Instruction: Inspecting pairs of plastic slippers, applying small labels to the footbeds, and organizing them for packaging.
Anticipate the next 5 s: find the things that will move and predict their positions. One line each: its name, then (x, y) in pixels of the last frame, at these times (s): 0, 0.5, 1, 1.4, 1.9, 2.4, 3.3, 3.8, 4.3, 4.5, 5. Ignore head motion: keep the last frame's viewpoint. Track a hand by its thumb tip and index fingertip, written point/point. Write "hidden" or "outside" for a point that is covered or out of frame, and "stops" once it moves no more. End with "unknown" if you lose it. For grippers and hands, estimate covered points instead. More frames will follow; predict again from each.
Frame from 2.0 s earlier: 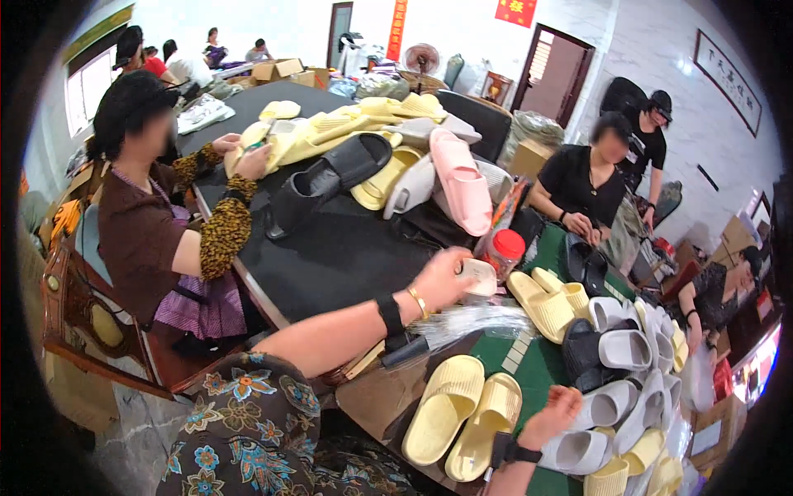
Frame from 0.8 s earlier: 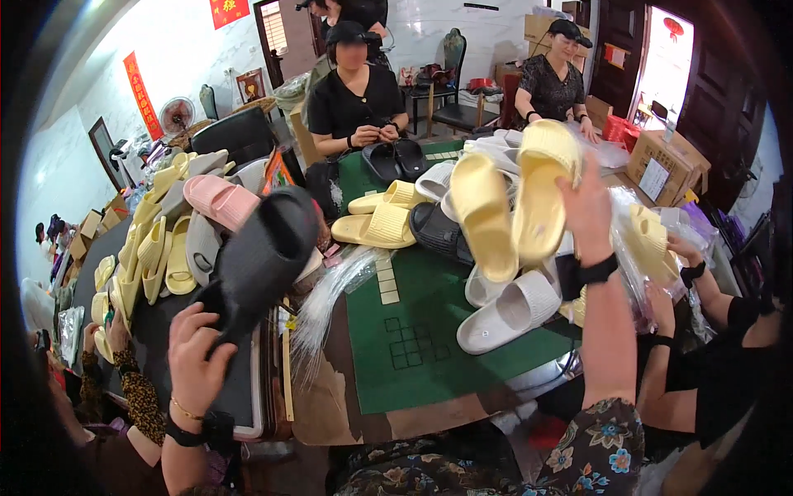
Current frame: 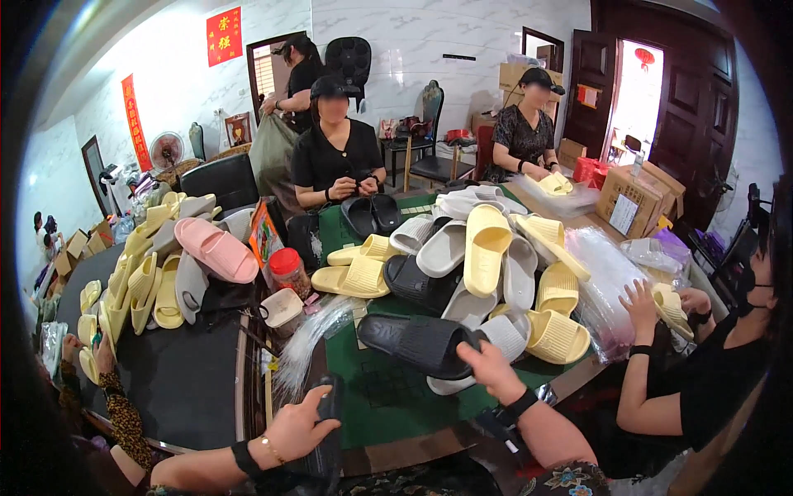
black slipper: (322, 434) (383, 421) (393, 426) (333, 398) (315, 406) stops
black slipper: (419, 343) (410, 375) (399, 375) (364, 397) stops
clear plastic tie: hidden hidden hidden hidden (398, 395) (361, 396) (361, 423) (349, 407) (367, 399) (354, 382) hidden
left hand: (336, 424)/(325, 394) (366, 412)/(374, 384) (375, 403)/(377, 397) (373, 405)/(355, 400) (386, 414)/(382, 408) (381, 408)/(390, 413) (374, 446)/(364, 467) (367, 424)/(355, 445) (347, 394)/(346, 420) (324, 375)/(317, 383) (327, 369)/(316, 369)
right hand: (459, 348)/(456, 356) (449, 405)/(455, 414) (468, 397)/(463, 401) (432, 406)/(436, 392) (424, 385)/(420, 371) (383, 397)/(379, 373) (409, 462)/(417, 461) (406, 461)/(412, 460) (387, 410)/(398, 411) (391, 405)/(389, 390) (406, 344)/(415, 343)

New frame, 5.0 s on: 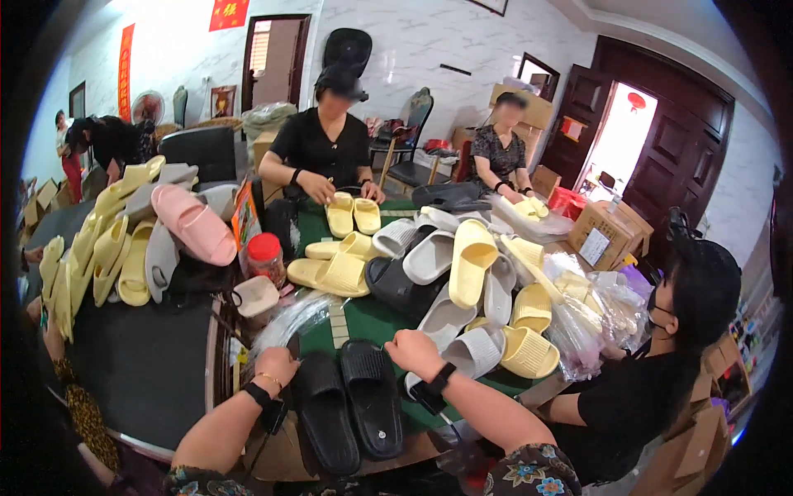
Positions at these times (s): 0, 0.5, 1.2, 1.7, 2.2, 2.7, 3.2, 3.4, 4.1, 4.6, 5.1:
black slipper: (325, 412) (325, 412) (325, 412) (325, 412) (325, 412) (325, 412) (325, 412) (325, 412) (325, 412) (430, 275) (447, 259)
black slipper: (373, 399) (373, 399) (373, 399) (373, 399) (373, 399) (373, 399) (373, 399) (373, 399) (372, 408) (478, 286) (496, 290)
yellow slipper: hidden hidden (164, 366) (164, 366) (164, 366) (164, 366) (164, 366) (164, 366) (152, 362) (173, 336) (370, 410)
yellow slipper: hidden hidden (135, 395) (135, 395) (135, 395) (135, 395) (135, 395) (135, 395) (130, 391) (155, 357) (351, 469)
left hand: (299, 365)/(286, 364) (298, 362)/(293, 360) (330, 366)/(331, 364) (332, 364)/(334, 363) (335, 365)/(335, 363) (336, 368)/(335, 367) (343, 372)/(339, 371) (346, 371)/(343, 369) (158, 400)/(132, 347) (160, 386)/(136, 335) (354, 430)/(354, 405)
right hand: (385, 348)/(393, 348) (379, 342)/(385, 340) (349, 359)/(347, 357) (345, 363)/(345, 361) (345, 364)/(345, 360) (345, 367)/(341, 355) (347, 369)/(344, 356) (351, 367)/(350, 355) (330, 419)/(359, 419) (452, 272)/(465, 285) (395, 393)/(391, 372)

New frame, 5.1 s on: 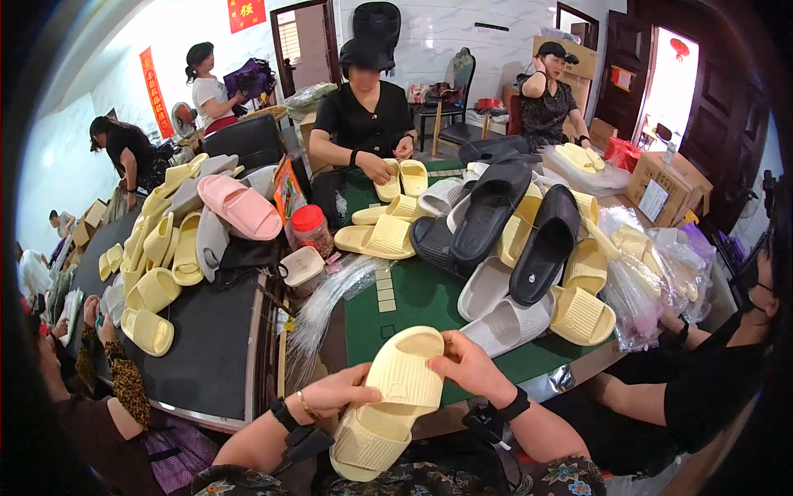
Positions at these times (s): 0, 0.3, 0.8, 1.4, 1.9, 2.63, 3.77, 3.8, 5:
yellow slipper: (406, 376) (414, 373) (427, 303) (411, 347) (363, 345) (360, 388) stops
yellow slipper: (372, 436) (385, 434) (358, 398) (391, 399) (405, 385) (418, 376) (410, 376) (409, 376) (397, 378)
left hand: (384, 396)/(391, 371) (386, 425)/(391, 374) (351, 421)/(348, 373) (378, 383)/(383, 355) (393, 368)/(381, 367) (351, 347)/(346, 345) (223, 284)/(224, 288) (218, 284)/(218, 287) (358, 427)/(362, 417)
right hand: (430, 359)/(430, 336) (446, 340)/(446, 342) (487, 290)/(484, 290) (452, 390)/(458, 376) (494, 371)/(495, 356) (435, 384)/(445, 350) (434, 379)/(436, 357) (434, 378)/(436, 356) (399, 458)/(409, 455)

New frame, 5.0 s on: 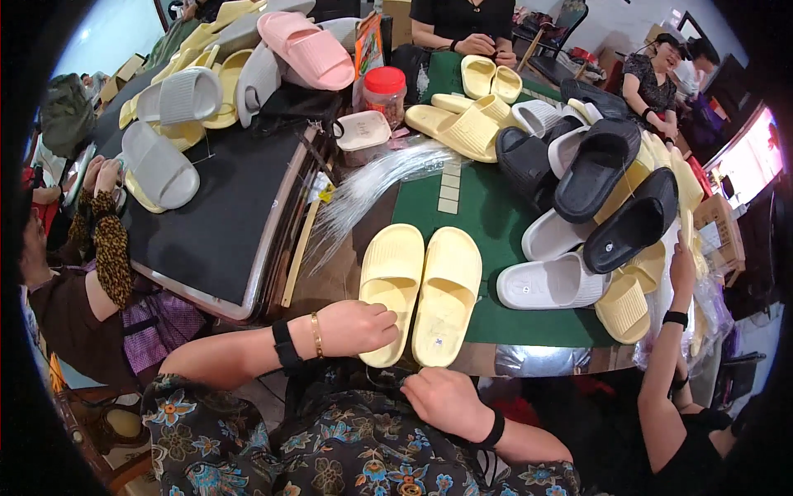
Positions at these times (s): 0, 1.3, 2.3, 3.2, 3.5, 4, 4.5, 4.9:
clear plastic tie: (387, 372) hidden (412, 228) (422, 227) (416, 230) stops
left hand: (372, 340)/(380, 331) (374, 231)/(360, 236) (403, 234)/(402, 231) (410, 232)/(409, 229) (407, 234)/(408, 231) stops
right hand: (407, 390)/(419, 390) (483, 255)/(487, 246) (426, 230)/(422, 221) (430, 228)/(428, 223) (426, 232)/(423, 227) (421, 235)/(420, 233) stops

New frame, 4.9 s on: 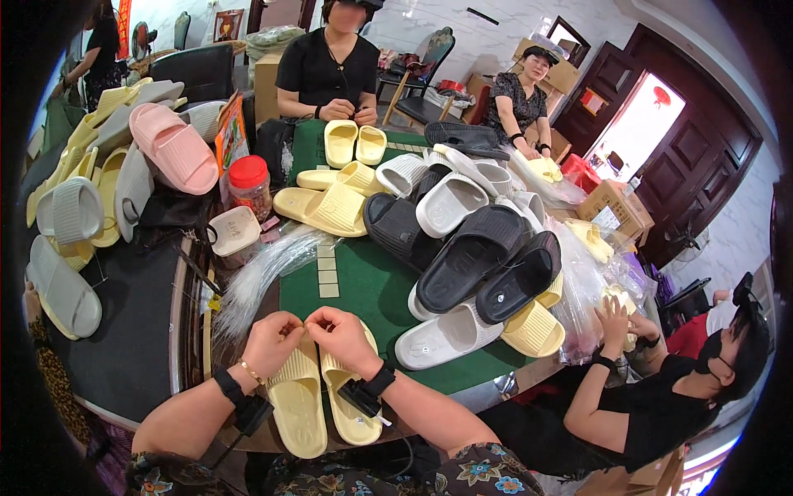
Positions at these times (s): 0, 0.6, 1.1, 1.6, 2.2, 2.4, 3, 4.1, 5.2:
yellow slipper: (296, 394) (296, 394) (296, 394) (296, 394) (295, 372) (347, 289) (459, 182) stops
yellow slipper: (351, 384) (351, 384) (351, 384) (351, 384) (350, 364) (414, 291) (516, 225) stops
grey slipper: (69, 208) (69, 208) (69, 208) (69, 208) (73, 222) (61, 225) (294, 366) (295, 363) (300, 394)
grey slipper: (64, 286) (64, 286) (64, 286) (64, 286) (84, 296) (95, 328) (363, 401) (353, 373) (358, 380)
clear plastic tie: (305, 325) (307, 324) (315, 308) hidden hidden hidden hidden hidden hidden
left hand: (297, 332)/(296, 328) (306, 333)/(305, 330) (289, 308)/(283, 293) (74, 267)/(57, 248) (66, 257)/(62, 250) (67, 280)/(66, 263) (309, 382)/(309, 376) (282, 384)/(261, 368) (302, 331)/(296, 318)
right hand: (309, 328)/(309, 327) (314, 330)/(313, 328) (332, 315)/(331, 299) (368, 385)/(368, 350) (316, 386)/(325, 368) (389, 302)/(397, 293) (440, 358)/(450, 326) (373, 365)/(354, 330) (313, 318)/(311, 316)

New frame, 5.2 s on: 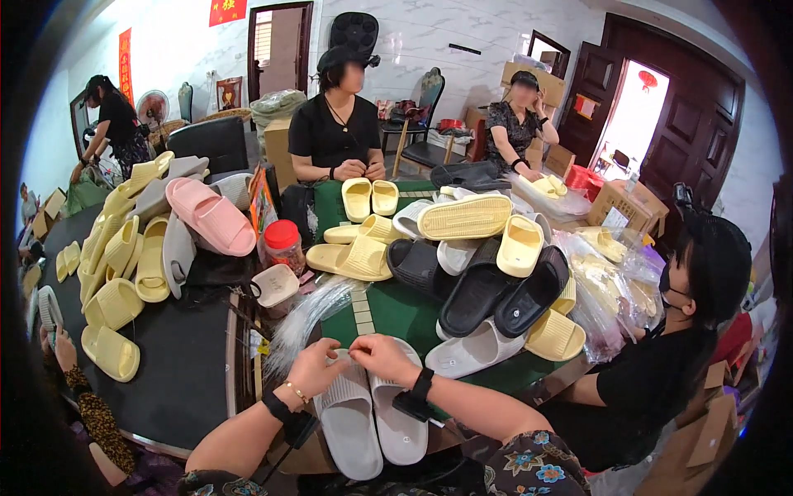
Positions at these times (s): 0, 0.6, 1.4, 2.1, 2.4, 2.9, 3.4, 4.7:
grey slipper: (347, 415) (347, 415) (347, 415) (347, 415) (347, 415) (347, 415) (347, 415) (413, 298)
grey slipper: (399, 403) (399, 403) (399, 403) (399, 403) (399, 403) (399, 403) (399, 403) (472, 264)
clear plastic tie: (346, 353) (347, 356) (347, 357) (347, 359) (346, 360) (347, 358) (358, 335) hidden
left hand: (345, 364)/(339, 354) (343, 361)/(339, 358) (341, 360)/(337, 357) (344, 363)/(339, 360) (343, 364)/(339, 362) (343, 362)/(341, 360) (304, 324)/(295, 316) (116, 329)/(116, 330)
right hand: (354, 352)/(352, 351) (352, 359)/(354, 358) (354, 359)/(356, 358) (352, 363)/(354, 360) (352, 364)/(354, 359) (354, 364)/(354, 358) (375, 345)/(375, 335) (453, 281)/(465, 281)

